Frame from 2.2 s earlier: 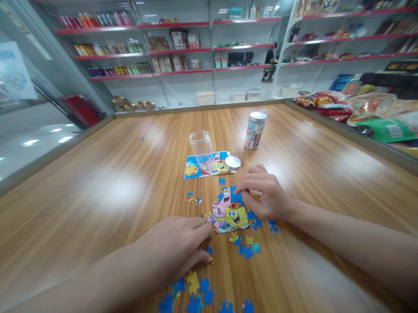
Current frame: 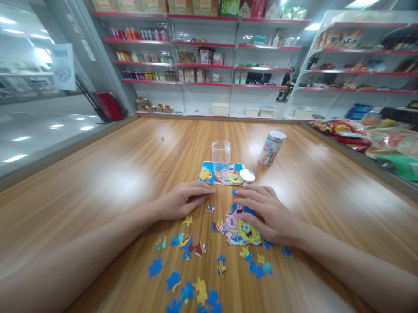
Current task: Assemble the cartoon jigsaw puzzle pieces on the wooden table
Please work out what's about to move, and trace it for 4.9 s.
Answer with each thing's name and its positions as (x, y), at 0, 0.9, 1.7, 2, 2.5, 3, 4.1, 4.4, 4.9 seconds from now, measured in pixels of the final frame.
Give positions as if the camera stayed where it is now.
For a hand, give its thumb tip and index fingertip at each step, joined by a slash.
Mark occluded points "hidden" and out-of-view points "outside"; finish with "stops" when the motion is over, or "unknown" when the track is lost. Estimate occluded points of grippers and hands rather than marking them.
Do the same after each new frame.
pink multicolored puzzle piece: (210, 209) (198, 214) (192, 219) (224, 214) stops
plain blue puzzle piece: (234, 192) (205, 212) stops
left hand: (204, 200)/(216, 194) (201, 209)/(208, 209) (193, 225)/(191, 219) (216, 212)/(219, 214) (218, 217)/(230, 218) (223, 219)/(227, 216) (225, 216)/(225, 217) (225, 221)/(229, 221) (208, 210)/(228, 217)
right hand: (244, 216)/(235, 203) (245, 228)/(232, 220) (247, 228)/(234, 222) (247, 224)/(235, 221) (247, 225)/(236, 222) stops

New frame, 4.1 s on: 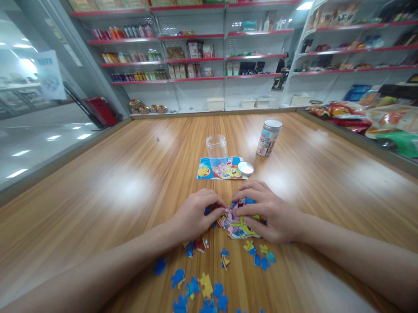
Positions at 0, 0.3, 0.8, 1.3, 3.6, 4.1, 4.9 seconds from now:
left hand: (225, 211)/(226, 212) (225, 215)/(230, 215) (207, 206)/(228, 211) (204, 202)/(226, 195) unknown

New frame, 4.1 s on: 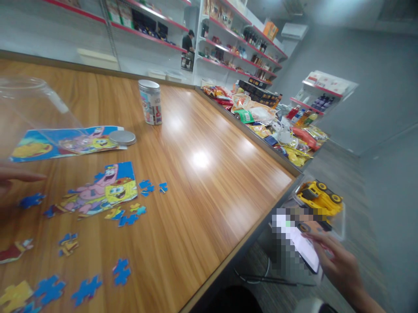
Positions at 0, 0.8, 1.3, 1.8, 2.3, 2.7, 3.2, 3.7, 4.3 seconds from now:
right hand: (314, 244)/(307, 237) (150, 172)/(144, 179) (134, 186)/(108, 188) (147, 187)/(121, 194) (144, 181)/(120, 191) (141, 183)/(120, 190) (139, 180)/(114, 188) (130, 185)/(116, 187) (130, 187)/(117, 192)

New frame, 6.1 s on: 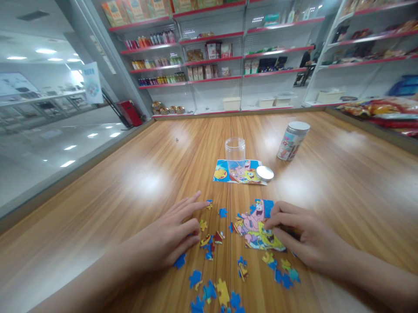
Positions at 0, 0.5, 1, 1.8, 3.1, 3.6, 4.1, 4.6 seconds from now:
blue and yellow striped puzzle piece: (242, 268) (242, 268) (242, 268) (232, 247) (232, 247) (232, 247) (233, 249) (206, 233)
left hand: (194, 237)/(195, 238) (193, 234)/(193, 237) (210, 292)/(230, 262) (220, 280)/(233, 248) (199, 251)/(214, 238) (194, 250)/(204, 241) (218, 266)/(226, 264) (196, 254)/(200, 252)

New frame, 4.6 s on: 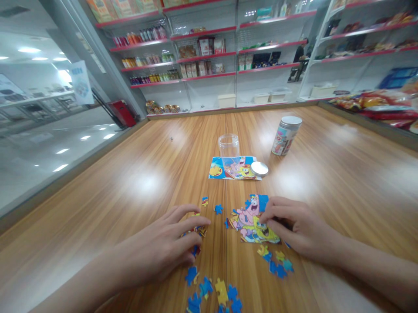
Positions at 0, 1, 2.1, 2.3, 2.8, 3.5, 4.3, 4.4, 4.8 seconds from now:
left hand: (192, 252)/(196, 249) (217, 247)/(233, 248) (216, 245)/(235, 239) (216, 244)/(234, 228) (217, 247)/(235, 241) (213, 242)/(225, 243) (205, 237)/(218, 245) (203, 236)/(215, 245) (199, 230)/(214, 236)
right hand: (270, 223)/(263, 228) (270, 223)/(261, 226) (269, 222)/(262, 227) (269, 218)/(261, 219) (264, 220)/(260, 220) (269, 217)/(262, 217) stops

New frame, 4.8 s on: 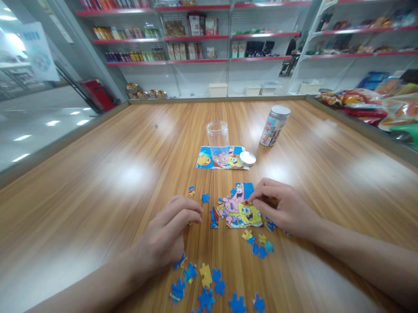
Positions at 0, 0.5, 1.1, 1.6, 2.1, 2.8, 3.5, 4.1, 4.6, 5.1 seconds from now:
left hand: (185, 219)/(200, 224) (168, 201)/(186, 203) (162, 205)/(158, 209) (167, 212)/(157, 214) (196, 281)/(220, 256) (177, 250)/(196, 204) (167, 237)/(180, 187) (172, 199)/(182, 179) unknown
right hand: (255, 202)/(250, 205) (255, 202)/(251, 207) (254, 203)/(251, 206) (256, 202)/(250, 206) (256, 203)/(250, 206) (257, 251)/(236, 247) outside outside (266, 197)/(255, 187) (265, 213)/(248, 183)

